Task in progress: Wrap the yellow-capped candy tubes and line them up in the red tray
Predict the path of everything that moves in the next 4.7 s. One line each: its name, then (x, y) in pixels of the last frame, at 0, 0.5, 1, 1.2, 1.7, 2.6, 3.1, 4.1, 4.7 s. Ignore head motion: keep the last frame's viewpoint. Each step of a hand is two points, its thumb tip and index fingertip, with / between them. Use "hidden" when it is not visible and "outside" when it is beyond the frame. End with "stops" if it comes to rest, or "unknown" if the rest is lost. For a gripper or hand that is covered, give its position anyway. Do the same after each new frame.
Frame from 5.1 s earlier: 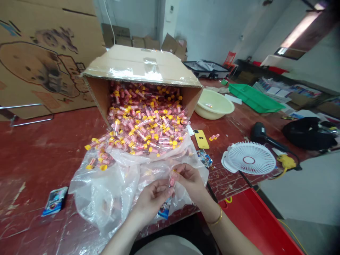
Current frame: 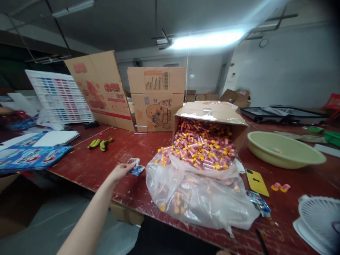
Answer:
stack of blue printed wrapper sleeves: (134, 163) (197, 241) (182, 184) (178, 178) (184, 174) (187, 172) (187, 171) (192, 167) (192, 169)
yellow-capped candy tube: hidden hidden hidden hidden (203, 158) (199, 158) (195, 167) (203, 171) (203, 171)
left hand: (136, 164)/(136, 165) (201, 225)/(199, 230) (187, 183)/(186, 187) (183, 170)/(187, 176) (191, 172)/(191, 178) (198, 177)/(196, 176) (197, 170)/(197, 175) (201, 167)/(203, 170) (203, 170)/(203, 173)

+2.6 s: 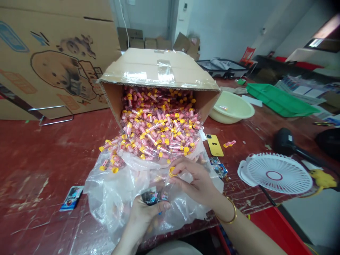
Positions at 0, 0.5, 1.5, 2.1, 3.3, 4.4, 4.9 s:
stack of blue printed wrapper sleeves: (152, 198) (151, 195) (159, 190) (160, 192) (206, 220) (171, 196) (170, 194)
yellow-capped candy tube: (169, 179) (164, 186) (176, 186) (176, 188) hidden hidden hidden
left hand: (172, 202)/(166, 193) (167, 189)/(168, 191) (174, 187)/(175, 184) (177, 191)/(175, 187) (227, 227)/(213, 211) (185, 194)/(183, 194) (186, 197)/(182, 201)
right hand: (173, 179)/(174, 178) (169, 176)/(169, 177) (169, 204)/(176, 179) (171, 211)/(178, 181) outside (193, 174)/(198, 168) (192, 177)/(193, 172)

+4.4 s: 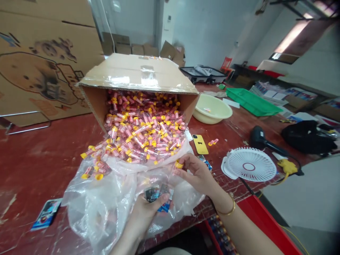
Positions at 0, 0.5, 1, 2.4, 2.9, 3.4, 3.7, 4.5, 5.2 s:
stack of blue printed wrapper sleeves: (157, 196) (155, 195) (155, 194) (165, 196) (175, 202) (185, 208) (163, 197) (152, 196) (150, 196)
yellow-capped candy tube: (176, 171) (173, 174) (169, 179) (178, 191) outside hidden hidden hidden hidden
yellow-capped candy tube: hidden hidden hidden hidden hidden hidden hidden (172, 168) (162, 189)
left hand: (169, 192)/(169, 193) (171, 195)/(168, 199) (171, 192)/(168, 198) (181, 196)/(180, 194) unknown
right hand: (176, 172)/(180, 166) (175, 174)/(176, 169) (168, 174)/(172, 170) (180, 198)/(183, 188) outside outside (220, 201)/(217, 201) (173, 167)/(177, 159) (165, 196)/(166, 181)

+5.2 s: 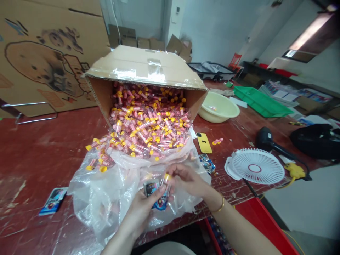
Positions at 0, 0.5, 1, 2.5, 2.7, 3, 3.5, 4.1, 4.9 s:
stack of blue printed wrapper sleeves: (153, 191) (157, 191) (157, 190) hidden (182, 205) (164, 191) (152, 188) (152, 186) (155, 188)
yellow-capped candy tube: (166, 185) (172, 187) (174, 189) outside hidden hidden hidden hidden hidden
left hand: (167, 186)/(169, 187) (172, 190)/(173, 187) (174, 190)/(175, 189) unknown
right hand: (169, 192)/(170, 177) (165, 207)/(173, 179) (168, 206)/(175, 181) outside outside (206, 179)/(203, 177) (173, 143)/(172, 146) (176, 170)/(179, 162) (172, 174)/(173, 166)

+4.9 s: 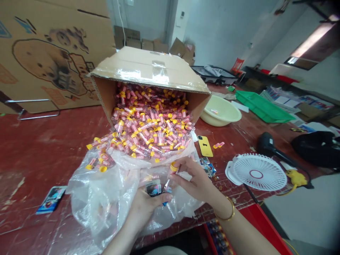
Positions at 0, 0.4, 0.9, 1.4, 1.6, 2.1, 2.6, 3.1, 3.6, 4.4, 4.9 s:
stack of blue printed wrapper sleeves: (155, 191) (157, 187) (163, 188) (163, 190) (173, 195) (169, 196) (165, 197) (161, 198) (150, 192) (154, 195) (153, 192)
yellow-capped candy tube: (171, 176) (170, 185) (178, 187) (179, 190) (194, 196) outside hidden hidden hidden hidden hidden
yellow-capped candy tube: hidden hidden hidden hidden hidden hidden hidden hidden (180, 157) (167, 171) (167, 178)
left hand: (172, 194)/(168, 192) (172, 181)/(174, 181) (178, 187)/(177, 186) (181, 191)/(180, 186) (186, 195)/(185, 190) unknown
right hand: (174, 177)/(174, 169) (170, 217)/(172, 177) (173, 204)/(177, 177) (173, 211)/(181, 182) (202, 192)/(203, 189) outside unknown

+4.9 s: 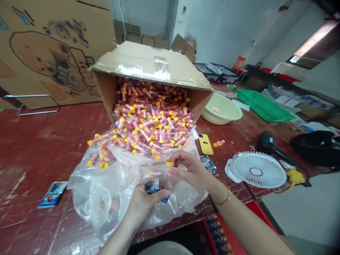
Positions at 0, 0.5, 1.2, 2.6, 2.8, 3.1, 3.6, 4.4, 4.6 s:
stack of blue printed wrapper sleeves: (154, 188) (157, 183) (157, 188) hidden (188, 204) (167, 191) (152, 183) stops
yellow-capped candy tube: (168, 174) (170, 185) (173, 189) hidden hidden hidden hidden hidden hidden
yellow-capped candy tube: hidden hidden hidden hidden hidden hidden (182, 142) (172, 165) (172, 165)
left hand: (171, 190)/(166, 190) (169, 180)/(172, 177) (173, 189)/(172, 186) unknown
right hand: (170, 170)/(171, 165) (163, 207)/(170, 177) (167, 205)/(176, 182) unknown

